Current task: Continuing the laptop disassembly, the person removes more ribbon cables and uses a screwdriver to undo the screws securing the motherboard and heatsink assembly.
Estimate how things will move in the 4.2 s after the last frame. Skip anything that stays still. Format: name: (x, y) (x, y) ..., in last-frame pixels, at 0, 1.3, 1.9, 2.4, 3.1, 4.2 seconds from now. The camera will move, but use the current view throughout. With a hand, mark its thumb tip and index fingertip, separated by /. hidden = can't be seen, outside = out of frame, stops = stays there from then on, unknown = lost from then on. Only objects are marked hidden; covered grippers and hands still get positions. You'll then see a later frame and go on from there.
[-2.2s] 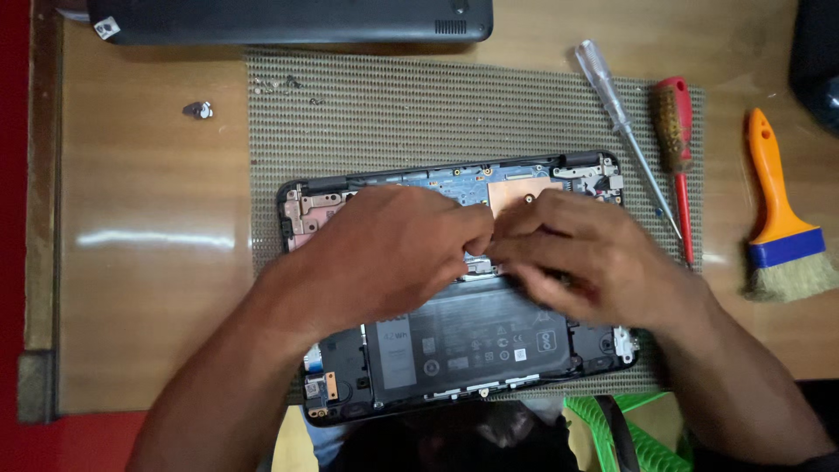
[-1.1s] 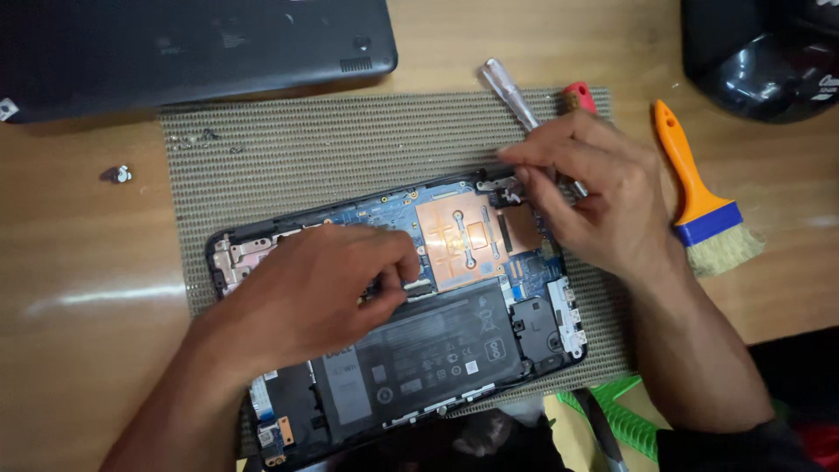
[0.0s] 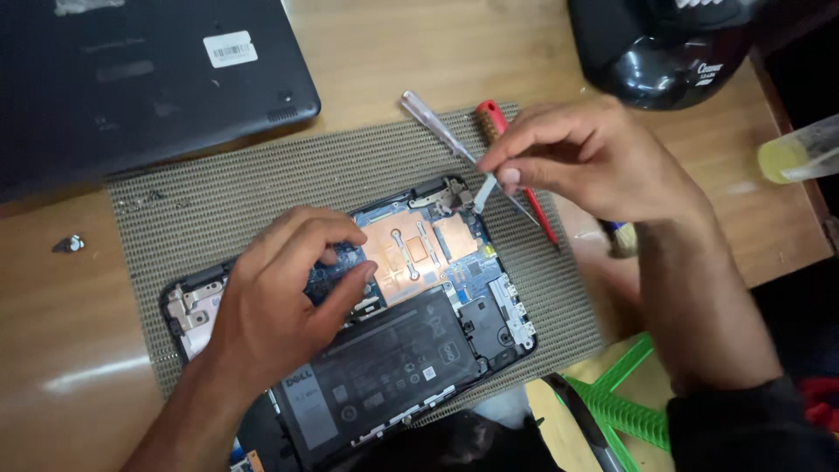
small silver metal bracket: (485, 191) (488, 229) (489, 225) (485, 219) (473, 203) (477, 199)
left hand: (370, 265)/(362, 245) (437, 279)/(446, 239) (463, 230)/(466, 213) (465, 227)/(475, 191) (461, 194)/(472, 192) (442, 206)/(461, 200)
right hand: (500, 181)/(483, 164) (482, 214)/(474, 204) (481, 208)/(477, 199) (491, 208)/(488, 200) stops

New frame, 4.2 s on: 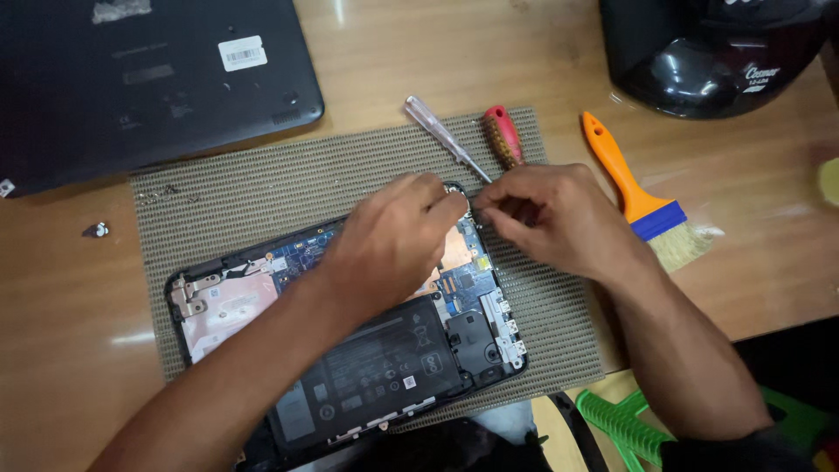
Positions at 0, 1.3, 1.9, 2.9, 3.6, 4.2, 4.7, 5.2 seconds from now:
small silver metal bracket: (472, 210) (485, 245) (484, 242) (479, 229) (468, 199) (449, 205) (446, 203) (461, 189)
left hand: (436, 214)/(455, 210) (438, 301)/(474, 266) (464, 305)/(482, 258) (442, 295)/(455, 259) (452, 219)/(463, 192) (437, 202)/(436, 205) (429, 199)/(428, 203) (441, 196)/(447, 201)
right hand: (484, 216)/(482, 205) (481, 232)/(475, 213) (480, 232)/(480, 219) (482, 230)/(481, 219) (477, 200)/(489, 177) (488, 177)/(478, 164) (485, 180)/(474, 171) (477, 188)/(466, 159)

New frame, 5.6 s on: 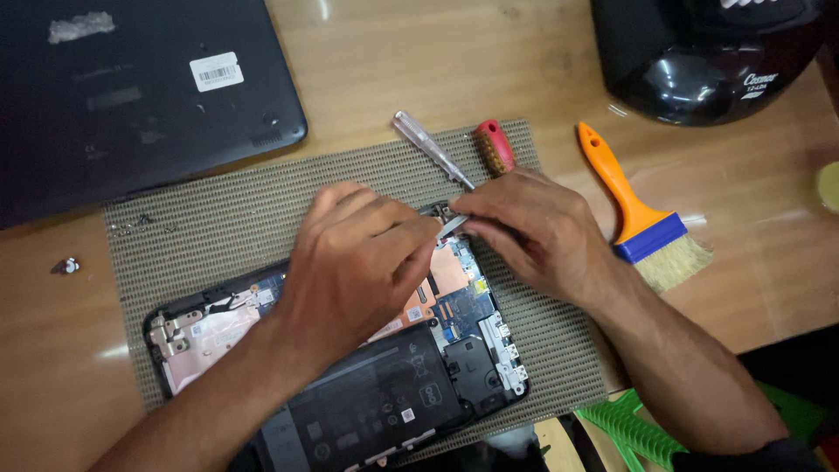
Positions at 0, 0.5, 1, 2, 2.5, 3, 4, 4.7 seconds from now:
small silver metal bracket: (452, 227) (446, 281) (433, 346) (507, 420) (510, 413) (519, 409) (507, 411) (500, 412)
left hand: (432, 231)/(435, 241) (436, 304)/(446, 288) (436, 379)/(438, 378) (480, 455)/(490, 433) (495, 468)/(501, 433) (491, 451)/(497, 413) (490, 467)/(493, 424) (473, 437)/(466, 426)
right hand: (465, 229)/(455, 204) (452, 267)/(437, 251) (450, 311)/(422, 305) (447, 291)/(428, 277) (445, 289)/(429, 275) (444, 288)/(431, 272) (539, 418)/(525, 399) (538, 411)/(523, 397)

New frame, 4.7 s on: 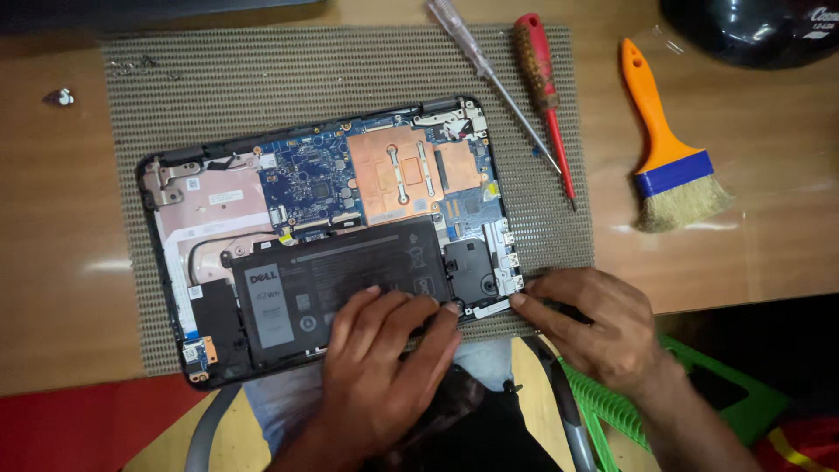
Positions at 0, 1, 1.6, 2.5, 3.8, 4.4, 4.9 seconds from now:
left hand: (460, 328)/(455, 315) (458, 343)/(466, 329) (472, 332)/(466, 318) (489, 308)/(483, 312) (482, 302)/(478, 307) (478, 310)/(476, 309) (484, 317)/(481, 312)
right hand: (529, 315)/(516, 299) (526, 312)/(514, 298) (522, 317)/(518, 301) (526, 309)/(534, 298) (528, 303)/(539, 293) stops

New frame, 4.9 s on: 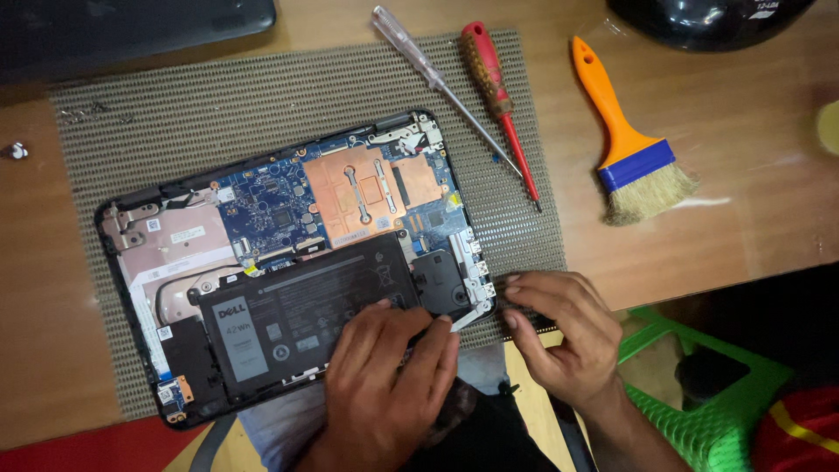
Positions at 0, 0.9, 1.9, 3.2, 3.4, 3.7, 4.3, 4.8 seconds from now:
small silver metal bracket: (468, 317) (499, 272) (477, 267) hidden hidden hidden (483, 265) hidden
left hand: (451, 331)/(448, 326) (465, 304)/(459, 268) (464, 303)/(475, 255) (489, 281)/(482, 250) (488, 278)/(480, 249) (489, 279)/(494, 246) (494, 271)/(501, 234) (491, 301)/(498, 305)
right hand: (502, 310)/(511, 294) (502, 301)/(518, 279) (476, 283)/(486, 264) (522, 269)/(521, 253) (524, 264)/(519, 251) (519, 263)/(511, 251) (501, 280)/(497, 262) (515, 285)/(507, 271)

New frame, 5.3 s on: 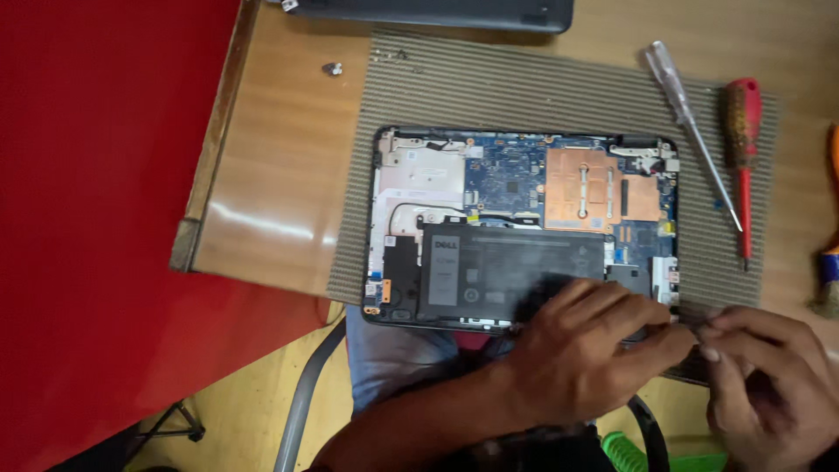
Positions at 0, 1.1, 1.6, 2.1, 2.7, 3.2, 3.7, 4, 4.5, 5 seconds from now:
small silver metal bracket: hidden (410, 298) (370, 286) (364, 293) (359, 294) (359, 294) (315, 269) (316, 266) (329, 267) (341, 251)
left hand: (669, 330)/(682, 338) (403, 321)/(365, 311) (340, 310)/(342, 293) (341, 310)/(337, 299) (341, 315)/(343, 307) (339, 313)/(339, 299) (347, 283)/(340, 289) (346, 278)/(323, 264) (321, 265)/(322, 260) (331, 266)/(332, 271)
right hand: (714, 336)/(713, 338) (447, 275)/(414, 286) (402, 253)/(366, 261) (415, 273)/(375, 276) (384, 274)/(368, 276) (413, 265)/(373, 273) (307, 271)/(293, 257) (319, 270)/(301, 264) (335, 274)/(322, 253) (359, 253)/(342, 240)

